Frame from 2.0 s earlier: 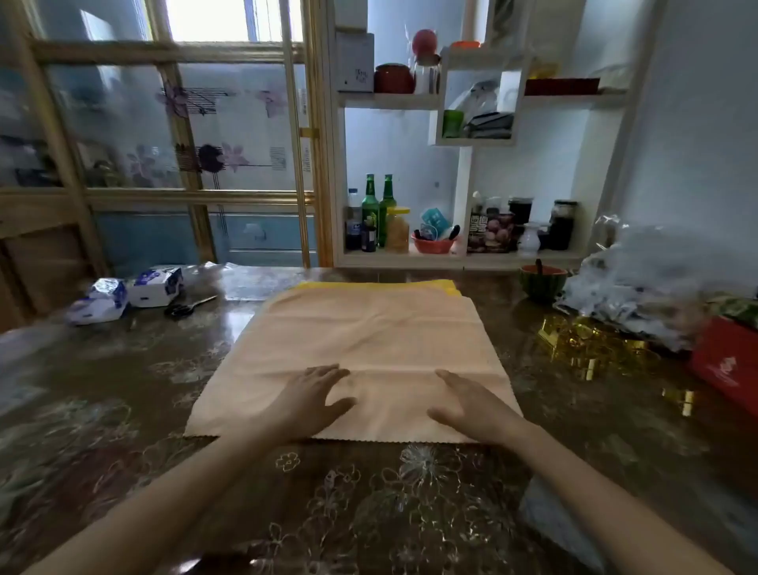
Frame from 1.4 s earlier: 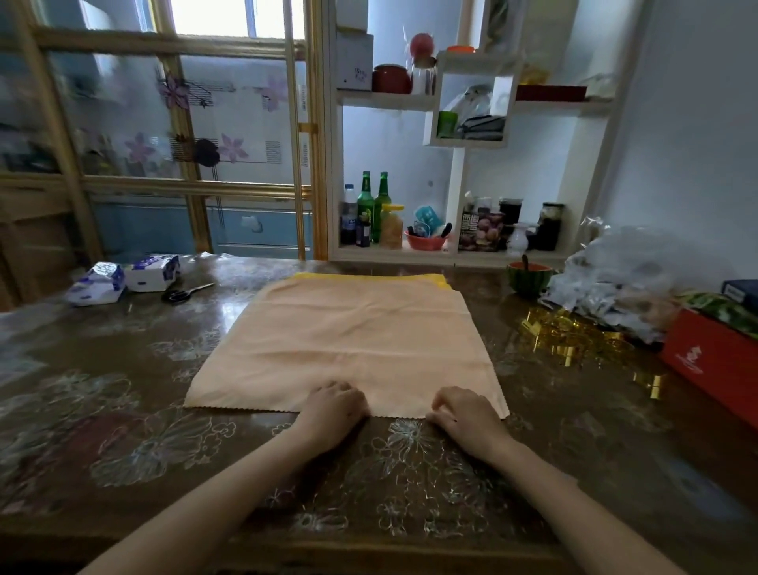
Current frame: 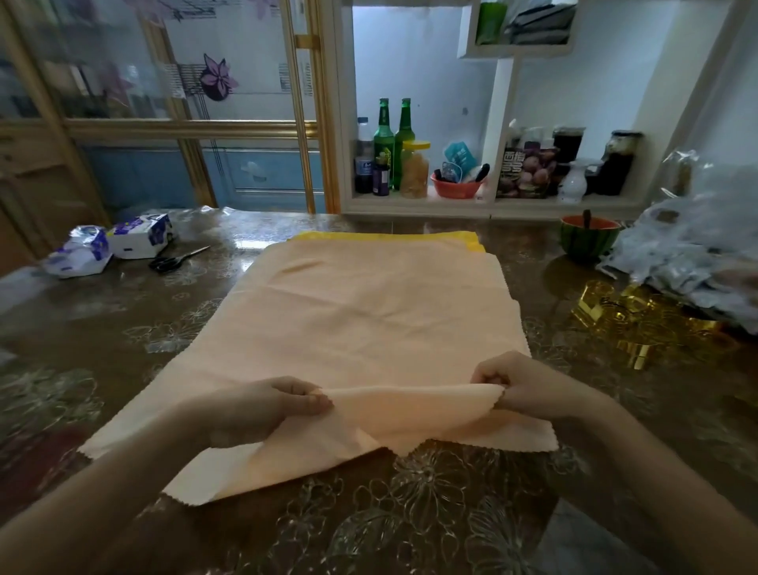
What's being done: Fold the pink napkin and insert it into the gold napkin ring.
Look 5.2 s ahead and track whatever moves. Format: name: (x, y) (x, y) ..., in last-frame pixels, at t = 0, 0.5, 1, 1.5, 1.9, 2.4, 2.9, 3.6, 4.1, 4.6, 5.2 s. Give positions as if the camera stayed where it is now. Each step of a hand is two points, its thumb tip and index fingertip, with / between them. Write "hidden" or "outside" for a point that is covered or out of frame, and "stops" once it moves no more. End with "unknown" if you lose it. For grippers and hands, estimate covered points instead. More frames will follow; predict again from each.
pink cloth napkin: (343, 362) (352, 408) (347, 390) (382, 405) (354, 415) (346, 409) (374, 402) (384, 412) (389, 414) (386, 408) (363, 417)
left hand: (343, 415)/(340, 425) (279, 348)/(276, 362) (294, 320)/(276, 315) (334, 326)/(327, 307) (329, 350)/(307, 329) (273, 373)/(257, 368) (265, 371)/(263, 371) (393, 464)/(397, 395) (404, 489)/(389, 404) (408, 461)/(389, 398) (169, 390)/(154, 346)
right hand: (476, 402)/(466, 401) (411, 346)/(411, 347) (397, 326)/(421, 321) (429, 333)/(439, 309) (376, 366)/(372, 338) (392, 337)/(396, 313) (491, 364)/(503, 374) (385, 460)/(379, 404) (571, 465)/(554, 396) (397, 459)/(388, 400) (414, 382)/(409, 349)

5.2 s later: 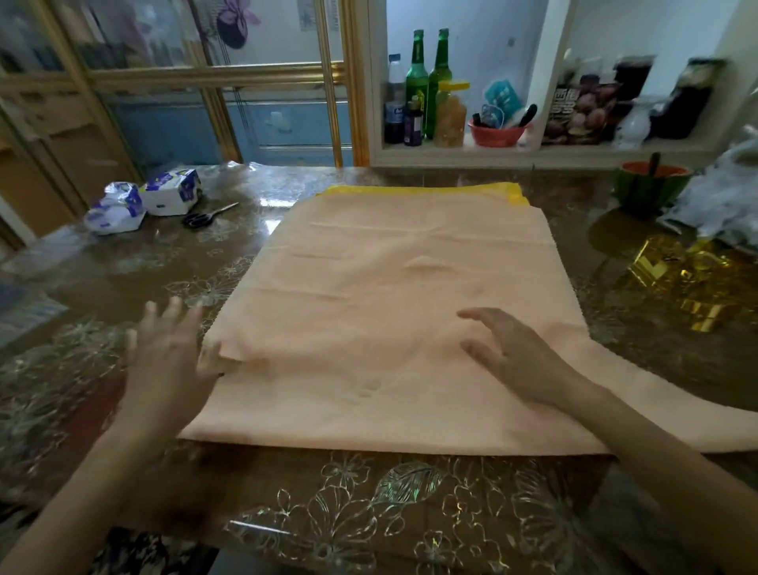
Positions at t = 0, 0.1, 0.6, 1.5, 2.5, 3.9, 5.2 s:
pink cloth napkin: (403, 373) (403, 373) (434, 377) (437, 390) (433, 386) stops
left hand: (213, 342)/(195, 298) (311, 305)/(299, 281) (392, 282)/(386, 285) (396, 280)/(409, 282) (412, 278)/(408, 284) (408, 299)/(410, 291) (394, 305)/(406, 295)
right hand: (458, 340)/(452, 306) (472, 306)/(473, 281) (467, 294)/(481, 295) (465, 283)/(448, 283) (446, 290)/(436, 285) (454, 293)/(444, 289) (451, 300)/(446, 293)

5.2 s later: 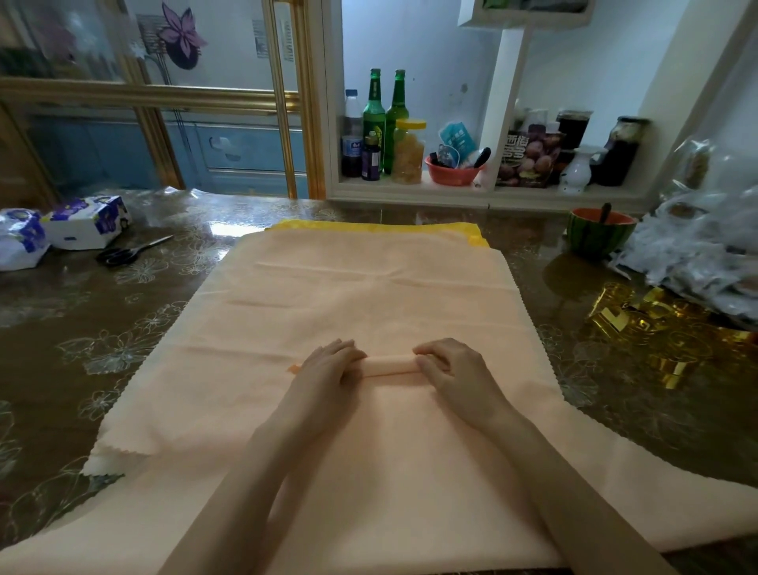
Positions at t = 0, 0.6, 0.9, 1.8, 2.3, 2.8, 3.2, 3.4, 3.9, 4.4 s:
pink cloth napkin: (397, 462) (397, 474) (394, 477) (398, 463) (394, 470) (391, 462) (385, 454) (385, 464) (403, 484) (402, 482)
left hand: (352, 368)/(366, 353) (379, 359)/(383, 341) (381, 376)/(371, 344) (370, 377)/(377, 369) (398, 387)/(374, 386) (381, 393)/(360, 356) (340, 396)/(322, 366) (340, 405)/(345, 390) (378, 415)/(367, 416) (376, 439)/(394, 398)
right hand: (417, 360)/(411, 350) (428, 386)/(417, 379) (395, 376)/(387, 365) (427, 381)/(423, 369) (413, 392)/(425, 408) (408, 400)/(394, 368) (421, 395)/(416, 364) (426, 408)/(416, 388) (441, 437)/(435, 429) (427, 439)/(403, 415)

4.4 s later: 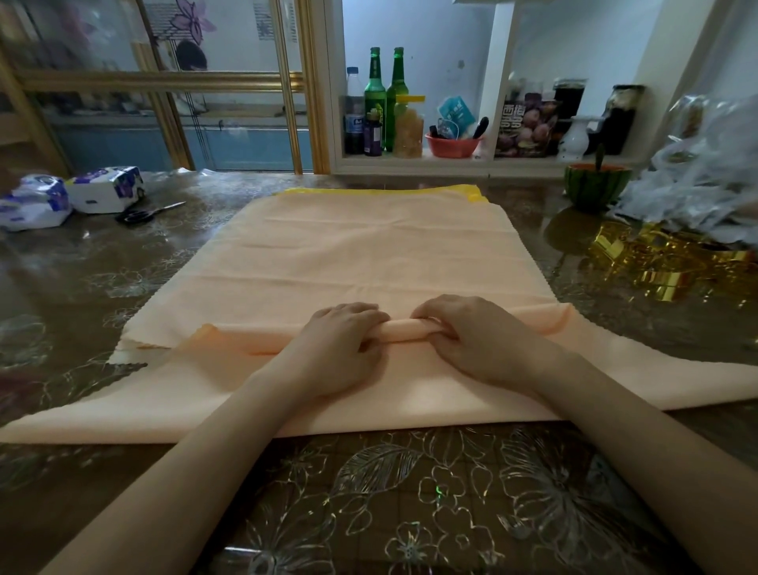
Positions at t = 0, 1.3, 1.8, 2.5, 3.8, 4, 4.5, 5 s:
pink cloth napkin: (405, 373) (405, 366) (408, 367) (397, 380) (414, 392) (414, 393) (415, 395) (440, 413)
left hand: (379, 333)/(396, 303) (374, 323)/(374, 311) (384, 312)/(376, 319) (391, 333)/(378, 298) (414, 344)/(395, 355) (412, 354)/(411, 331) (421, 356)/(413, 339) (434, 401)/(436, 387)
right hand: (427, 332)/(405, 315) (434, 320)/(428, 311) (442, 329)/(432, 322) (401, 333)/(397, 302) (420, 384)/(426, 377) (413, 358)/(416, 361) (412, 370)/(400, 348) (456, 413)/(438, 384)

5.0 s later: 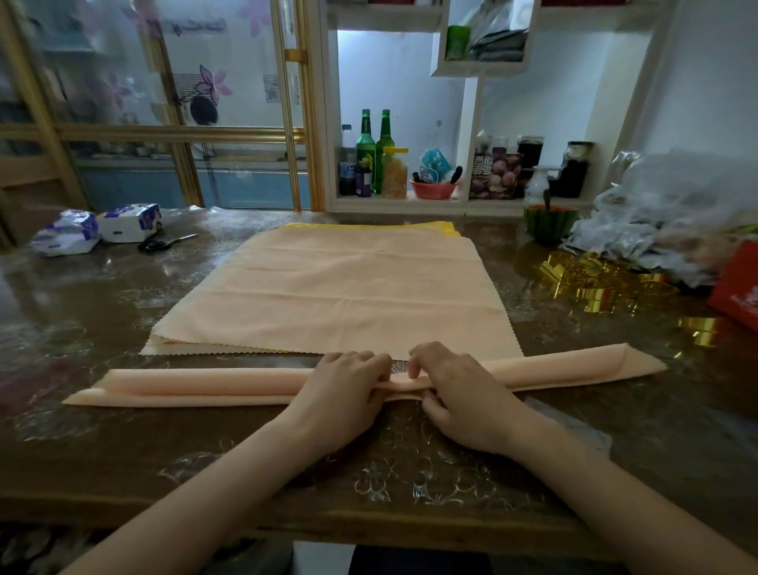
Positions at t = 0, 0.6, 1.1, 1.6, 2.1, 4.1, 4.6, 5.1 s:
pink cloth napkin: (400, 384) (394, 384) (372, 370) (411, 343) (416, 344) (419, 384) (446, 389) (445, 378)
left hand: (395, 374)/(398, 366) (393, 370)/(405, 357) (399, 361)/(405, 358) (473, 334)/(476, 337) (491, 307)/(480, 344) unknown
right hand: (412, 384)/(399, 363) (479, 383)/(481, 380) (521, 386)/(524, 368) (532, 353)/(538, 341) (466, 350)/(467, 340) (447, 347)/(441, 350) (446, 387)/(444, 364) (448, 375)/(455, 369)

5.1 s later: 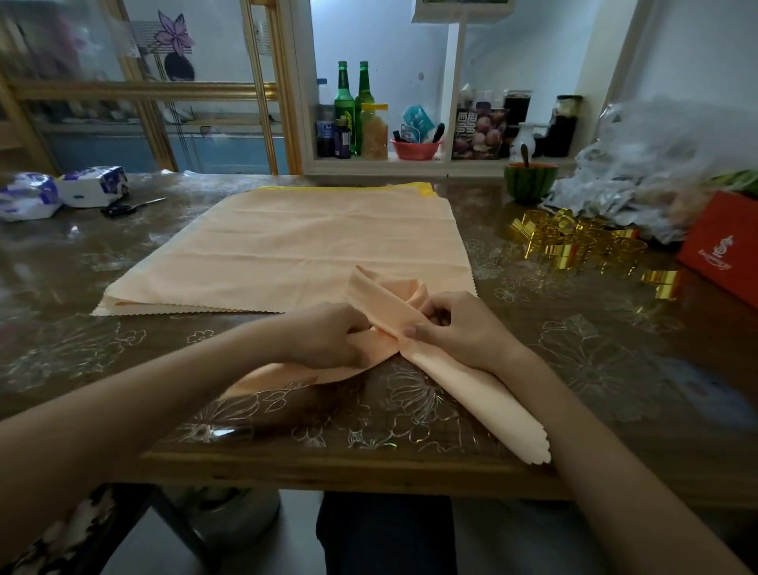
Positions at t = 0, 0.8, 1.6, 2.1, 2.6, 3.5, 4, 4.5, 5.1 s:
pink cloth napkin: (397, 332) (388, 327) (406, 266) (404, 272) (394, 276) (388, 273) (394, 272) (401, 266) (408, 281)
gold napkin ring: (563, 255) (563, 255) (551, 249) (544, 246) (470, 270) (457, 278) (454, 281) (440, 269) (419, 257)
left hand: (370, 357)/(371, 345) (411, 291)/(399, 292) (428, 248)/(430, 230) (475, 285)/(485, 266) (440, 300)/(463, 276) (446, 273)/(447, 283) (438, 276)/(456, 257) (455, 284)/(463, 248) (427, 264)/(436, 230)
right hand: (399, 329)/(409, 324) (404, 323)/(405, 323) (540, 246)/(548, 217) (533, 244)/(538, 241) (460, 262)/(456, 271) (462, 273)/(447, 268) (456, 285)/(452, 280) (453, 261)/(454, 269) (469, 262)/(460, 258)

